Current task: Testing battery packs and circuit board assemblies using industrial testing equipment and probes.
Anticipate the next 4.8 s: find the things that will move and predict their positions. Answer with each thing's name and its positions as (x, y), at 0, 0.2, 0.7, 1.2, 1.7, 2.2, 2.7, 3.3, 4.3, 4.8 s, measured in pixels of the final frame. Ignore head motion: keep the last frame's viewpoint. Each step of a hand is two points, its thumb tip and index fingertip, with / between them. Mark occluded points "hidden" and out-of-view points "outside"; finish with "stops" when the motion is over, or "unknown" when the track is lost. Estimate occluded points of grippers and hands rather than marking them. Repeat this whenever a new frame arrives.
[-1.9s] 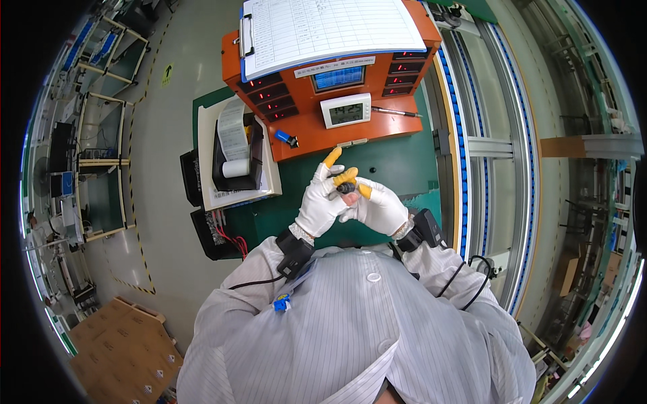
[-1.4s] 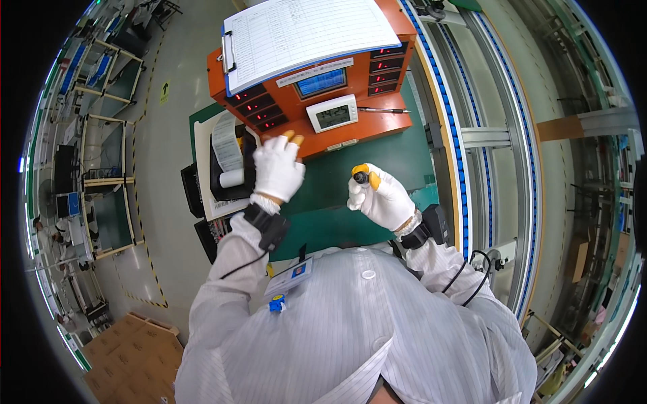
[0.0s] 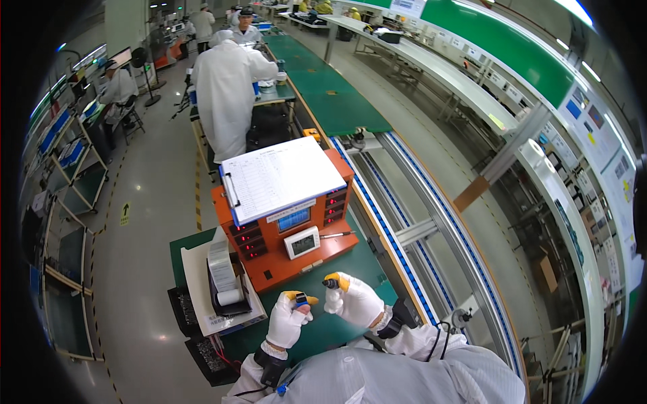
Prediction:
black cylindrical plug connector: (331, 284) (335, 278) (367, 267) (366, 274) (361, 279) (358, 281) (356, 284) stops
small blue and black connector: (300, 300) (309, 303) (347, 293) (347, 291) (342, 288) (336, 289) (337, 291) stops
left hand: (306, 305)/(305, 297) (311, 308)/(308, 299) (337, 302)/(333, 288) (341, 302)/(337, 289) (339, 301)/(334, 287) (337, 300)/(331, 288) (336, 302)/(332, 289) (339, 303)/(335, 290) (335, 304)/(334, 292) (332, 304)/(334, 289)
right hand: (343, 281)/(333, 281) (349, 274)/(337, 275) (378, 263)/(367, 261) (377, 266)/(366, 260) (363, 285)/(362, 272) (362, 290)/(362, 273) stops

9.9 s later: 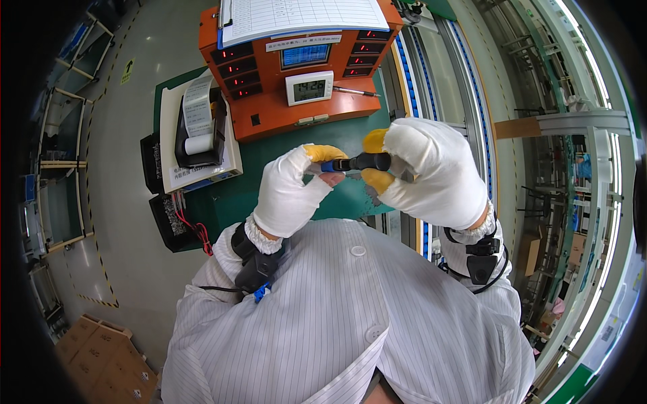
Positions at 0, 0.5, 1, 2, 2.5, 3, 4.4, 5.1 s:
black cylindrical plug connector: (370, 162) (370, 163) (370, 162) (365, 161) (365, 161) (369, 162) (442, 154) (423, 160)
right hand: (376, 171)/(379, 152) (372, 178)/(377, 153) (375, 177)/(376, 154) (369, 175)/(376, 150) (365, 177)/(372, 146) (372, 178)/(377, 150) (449, 170)/(443, 125) (444, 162)/(411, 145)

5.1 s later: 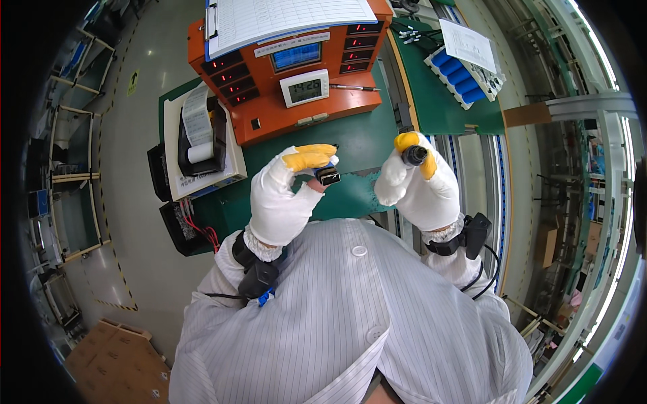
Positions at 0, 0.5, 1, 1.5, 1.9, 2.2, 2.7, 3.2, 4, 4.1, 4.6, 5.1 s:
black cylindrical plug connector: (414, 156) (402, 155) (385, 149) (375, 146) (374, 150) (358, 151) (315, 163) (294, 167) (291, 152) (286, 154) (254, 158) (252, 164)
small blue and black connector: (328, 176) (330, 168) (323, 159) (265, 112) (262, 110) stops
small black cap: (335, 145) (335, 145) (335, 145) (335, 145) (335, 145) (335, 145) (335, 145) (329, 145) (307, 145) (301, 149) (271, 152) (266, 160)
left hand: (315, 182)/(322, 161) (324, 176)/(330, 152) (325, 170)/(324, 144) (270, 116)/(263, 112) (263, 117)/(255, 109) (290, 136)/(281, 122) (319, 173)/(316, 153) (300, 174)/(293, 159) (296, 164)/(291, 145) (291, 166)/(285, 148) (256, 171)/(249, 151) (256, 177)/(249, 156)
right hand: (437, 157)/(401, 141) (424, 152)/(392, 148) (409, 148)/(382, 141) (395, 148)/(368, 143) (390, 151)/(366, 145) (374, 149)/(351, 149) (333, 157)/(331, 155) (330, 149)/(330, 140) (311, 153)/(306, 138) (303, 155)/(302, 144) (270, 148)/(277, 148) (265, 168)/(262, 155)

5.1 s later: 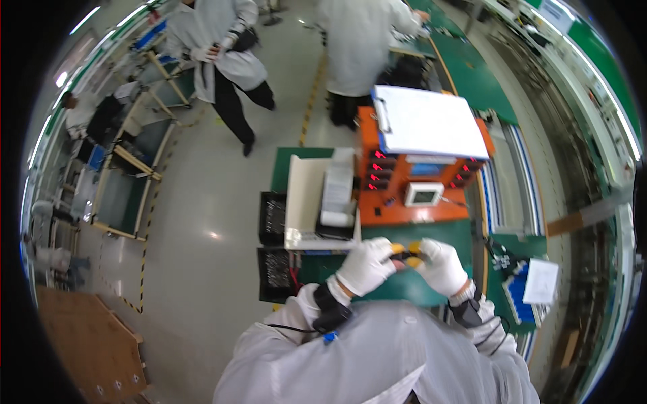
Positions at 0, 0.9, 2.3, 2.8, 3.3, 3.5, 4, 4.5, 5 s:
black cylindrical plug connector: (401, 256) (529, 176) hidden hidden hidden hidden hidden hidden hidden
left hand: (403, 267)/(401, 249) (415, 269)/(408, 255) (389, 282)/(374, 281) (389, 277)/(378, 278) (455, 294)/(464, 276) (493, 339)/(510, 320) (525, 375)/(538, 361) outside/(534, 398) outside/(536, 403)
right hand: (411, 262)/(413, 251) (533, 183)/(536, 176) (603, 129)/(604, 130) (598, 153)/(602, 152) (552, 130)/(547, 118) (505, 113)/(498, 99) (484, 177)/(485, 169) (498, 216)/(499, 209) (524, 201)/(524, 196)

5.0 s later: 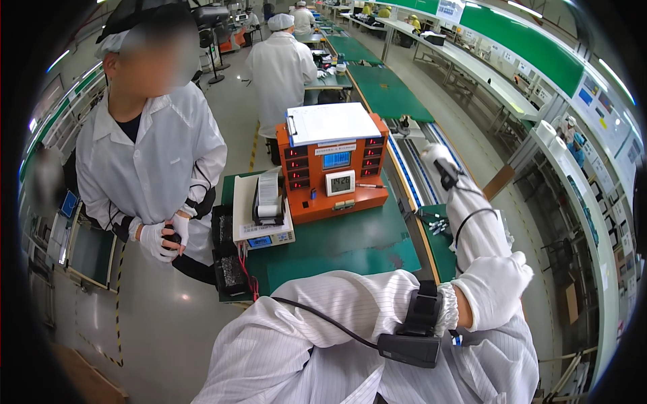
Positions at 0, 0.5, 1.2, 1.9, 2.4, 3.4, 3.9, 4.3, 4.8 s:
white paper sheet: (486, 222) (486, 222) (486, 222) (483, 227) (407, 260) (269, 277) (273, 301) stops
left hand: (513, 298)/(512, 283) (422, 316)/(441, 294) (403, 292)/(413, 262) (341, 296)/(344, 286) (372, 265)/(364, 230) (283, 275)/(275, 268) (247, 323)/(240, 322) (253, 325)/(243, 324) (203, 309)/(195, 304)
right hand: (424, 162)/(426, 160) (438, 104)/(437, 109) (379, 86)/(375, 87) (477, 246)/(468, 251) (424, 267)/(421, 268) (334, 262)/(325, 251) (257, 313)/(245, 313) (280, 360)/(262, 367) (262, 383)/(239, 394)

